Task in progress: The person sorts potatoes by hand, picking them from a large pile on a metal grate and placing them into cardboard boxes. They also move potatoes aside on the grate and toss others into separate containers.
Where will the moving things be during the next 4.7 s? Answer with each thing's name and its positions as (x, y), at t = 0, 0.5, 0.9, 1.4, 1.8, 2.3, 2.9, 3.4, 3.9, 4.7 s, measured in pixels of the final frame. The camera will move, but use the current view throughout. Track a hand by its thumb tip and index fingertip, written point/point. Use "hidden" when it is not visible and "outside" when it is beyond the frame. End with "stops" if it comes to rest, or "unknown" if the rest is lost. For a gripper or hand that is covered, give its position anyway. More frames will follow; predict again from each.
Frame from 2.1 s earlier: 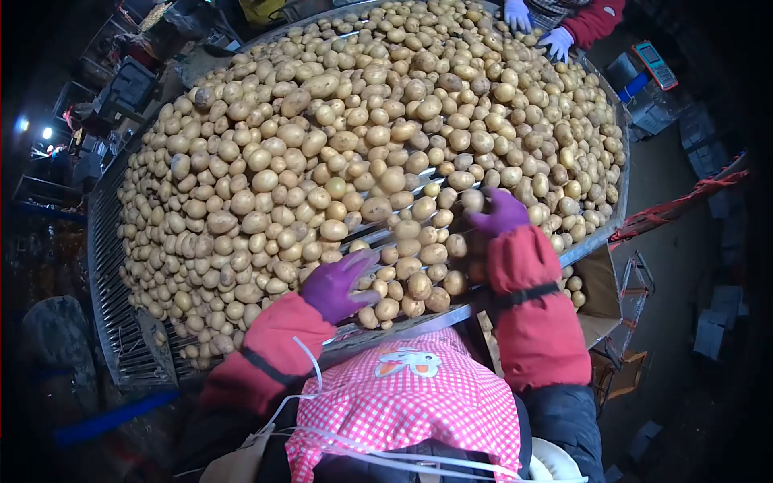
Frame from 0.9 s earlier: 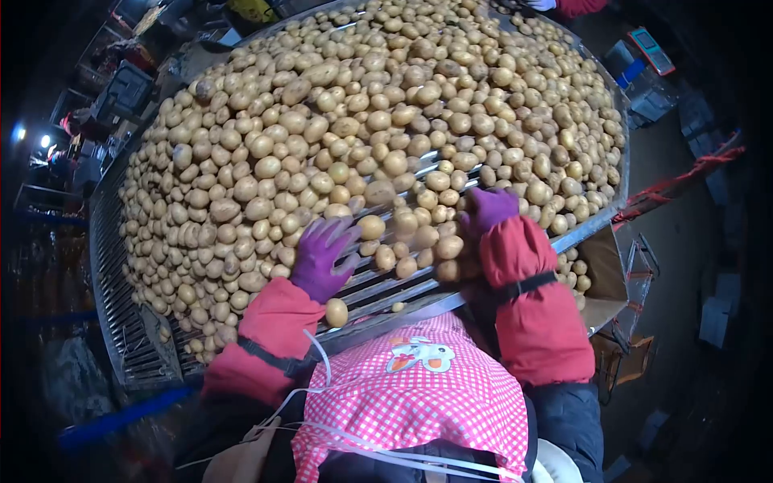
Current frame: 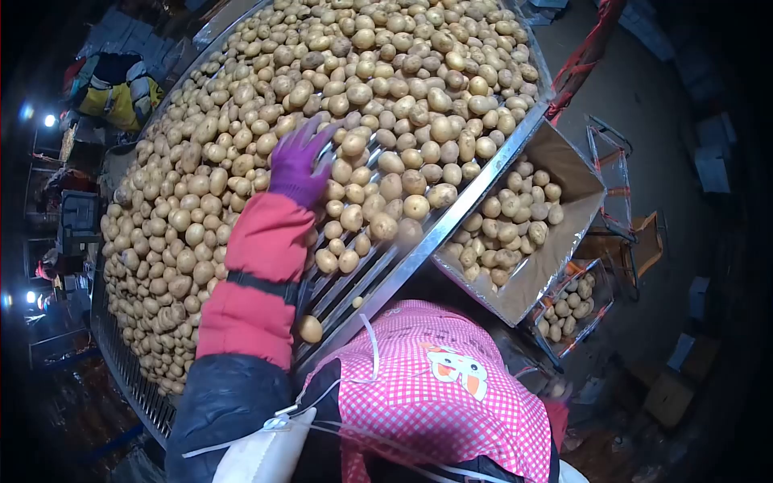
handful of potatoes: hidden hidden hidden hidden hidden hidden (345, 242) (360, 233) (519, 226) hidden
left hand: (327, 156)/(332, 125) (283, 312)/(257, 276) (281, 323)/(268, 303) (320, 259)/(311, 247) (280, 238)/(272, 227) (327, 186)/(326, 174) (275, 201)/(273, 181) (288, 244)/(285, 217) (271, 211)/(262, 193) (271, 217)/(262, 196)
right hand: (581, 368)/(572, 364) (465, 229)/(462, 208) (383, 164)/(375, 150) (392, 188)/(393, 184) (358, 190)/(366, 193) (364, 190)/(370, 177) (348, 243)/(351, 233) (332, 224)/(331, 227) (523, 214)/(518, 194) (553, 239)/(546, 232)

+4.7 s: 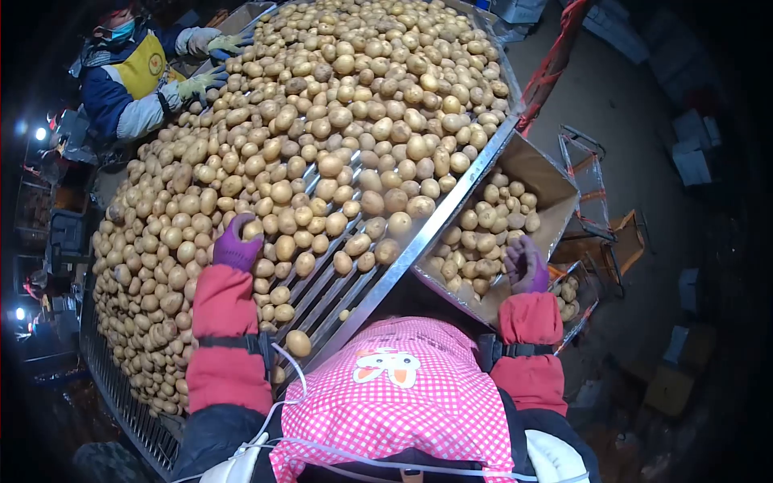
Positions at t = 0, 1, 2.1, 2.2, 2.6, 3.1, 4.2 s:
smooth yellow potato: (252, 231) (381, 173) stops
left hand: (259, 235)/(250, 215) (387, 186)/(381, 160) stops
right hand: (529, 243)/(523, 238) (509, 182)/(512, 181) (496, 173)/(500, 167) (494, 174)/(497, 168) (587, 169)/(596, 166) (519, 206)/(522, 202) (474, 260)/(483, 261)

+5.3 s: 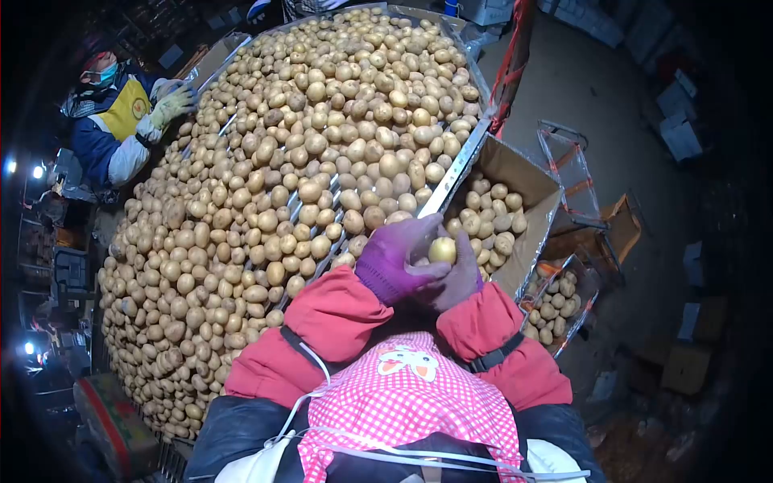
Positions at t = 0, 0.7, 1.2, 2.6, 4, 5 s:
smooth yellow potato: (442, 250) (556, 411) (630, 290) hidden hidden hidden
left hand: (438, 259)/(434, 212) (390, 260)/(395, 235) (373, 270)/(373, 240) (332, 165)/(315, 138) (299, 124)/(290, 109) (354, 227)/(358, 207)
right hand: (462, 231)/(428, 220) (572, 405)/(558, 400) (641, 312)/(627, 307) (374, 129)/(345, 111) (508, 126)/(492, 138) (376, 204)/(372, 176)

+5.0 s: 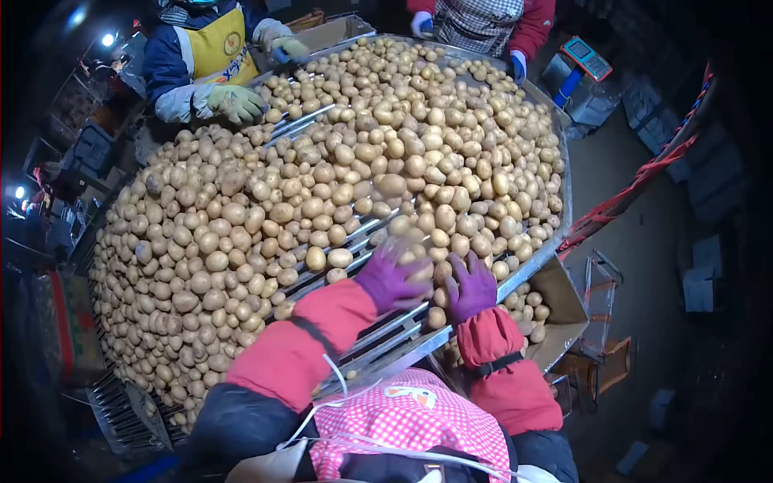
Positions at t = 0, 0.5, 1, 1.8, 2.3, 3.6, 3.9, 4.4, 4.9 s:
large round potato: hidden hidden hidden (406, 329) (406, 329) (406, 329) (406, 329) (406, 329) (490, 308)
left hand: (416, 294)/(430, 278) (269, 212)/(252, 191) (307, 219)/(294, 192) (381, 241)/(378, 211) (285, 343)/(268, 312) (445, 321)/(457, 307) (400, 318)/(411, 294) (285, 357)/(273, 327) (333, 336)/(330, 308)
right hand: (445, 282)/(453, 254) (454, 278)/(462, 252) (385, 191)/(376, 179) (532, 331)/(542, 317) (483, 290)/(490, 272) (613, 402)/(606, 388) (594, 339)/(583, 328) (447, 275)/(454, 263) (498, 307)/(498, 297)

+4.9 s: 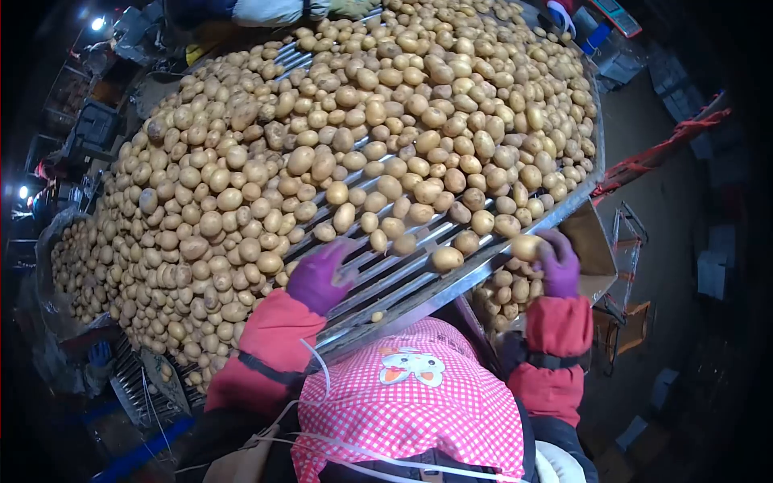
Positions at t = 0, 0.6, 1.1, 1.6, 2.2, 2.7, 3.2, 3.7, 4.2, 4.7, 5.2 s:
pale oval potato: hidden hidden hidden hidden (436, 213) (524, 277) hidden hidden hidden hidden hidden
left hand: (358, 273)/(354, 242) (349, 279)/(342, 251) (357, 278)/(346, 248) (342, 238)/(336, 210) (437, 227)/(446, 194) (437, 227)/(440, 199) (357, 221)/(349, 200) (337, 204)/(335, 180) (334, 195)/(332, 176) stops
right hand: (536, 246)/(536, 235) (439, 251)/(439, 235) (457, 225)/(431, 224) (559, 247)/(556, 239) (515, 247)/(497, 227) (542, 254)/(521, 255) (601, 356)/(594, 351) (479, 187)/(477, 149) (461, 102)/(448, 81) (502, 66)/(494, 47) (429, 101)/(430, 86)

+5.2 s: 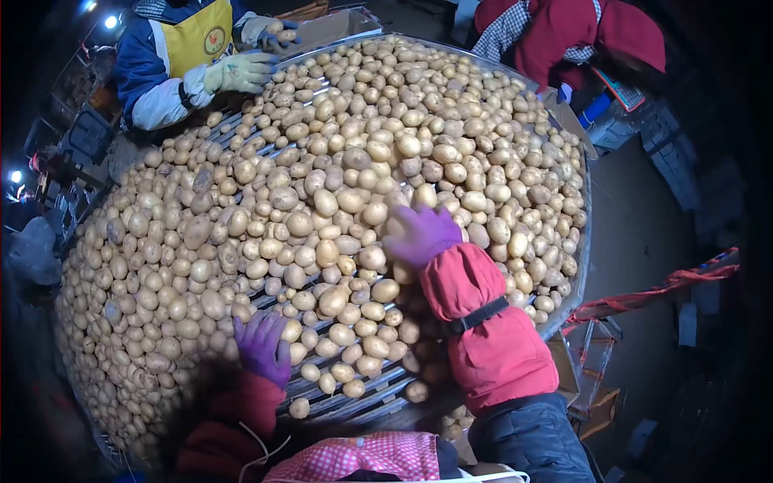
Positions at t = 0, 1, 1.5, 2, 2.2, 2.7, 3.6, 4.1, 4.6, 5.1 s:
left hand: (285, 343)/(284, 322) (284, 341)/(283, 319) (285, 343)/(284, 321) (285, 343)/(282, 322) (312, 373)/(315, 343) (285, 356)/(299, 344) (273, 385)/(265, 367) (268, 387)/(267, 380) (256, 372)/(255, 367) (241, 396)/(242, 378)
right hand: (390, 244)/(396, 219) (501, 222)/(503, 206) (501, 247)/(501, 231) (424, 321)/(429, 306) (415, 321)/(422, 303) (341, 319)/(333, 289) (357, 335)/(361, 318) (276, 357)/(267, 336) (280, 339)/(276, 326) (300, 346)/(293, 334)

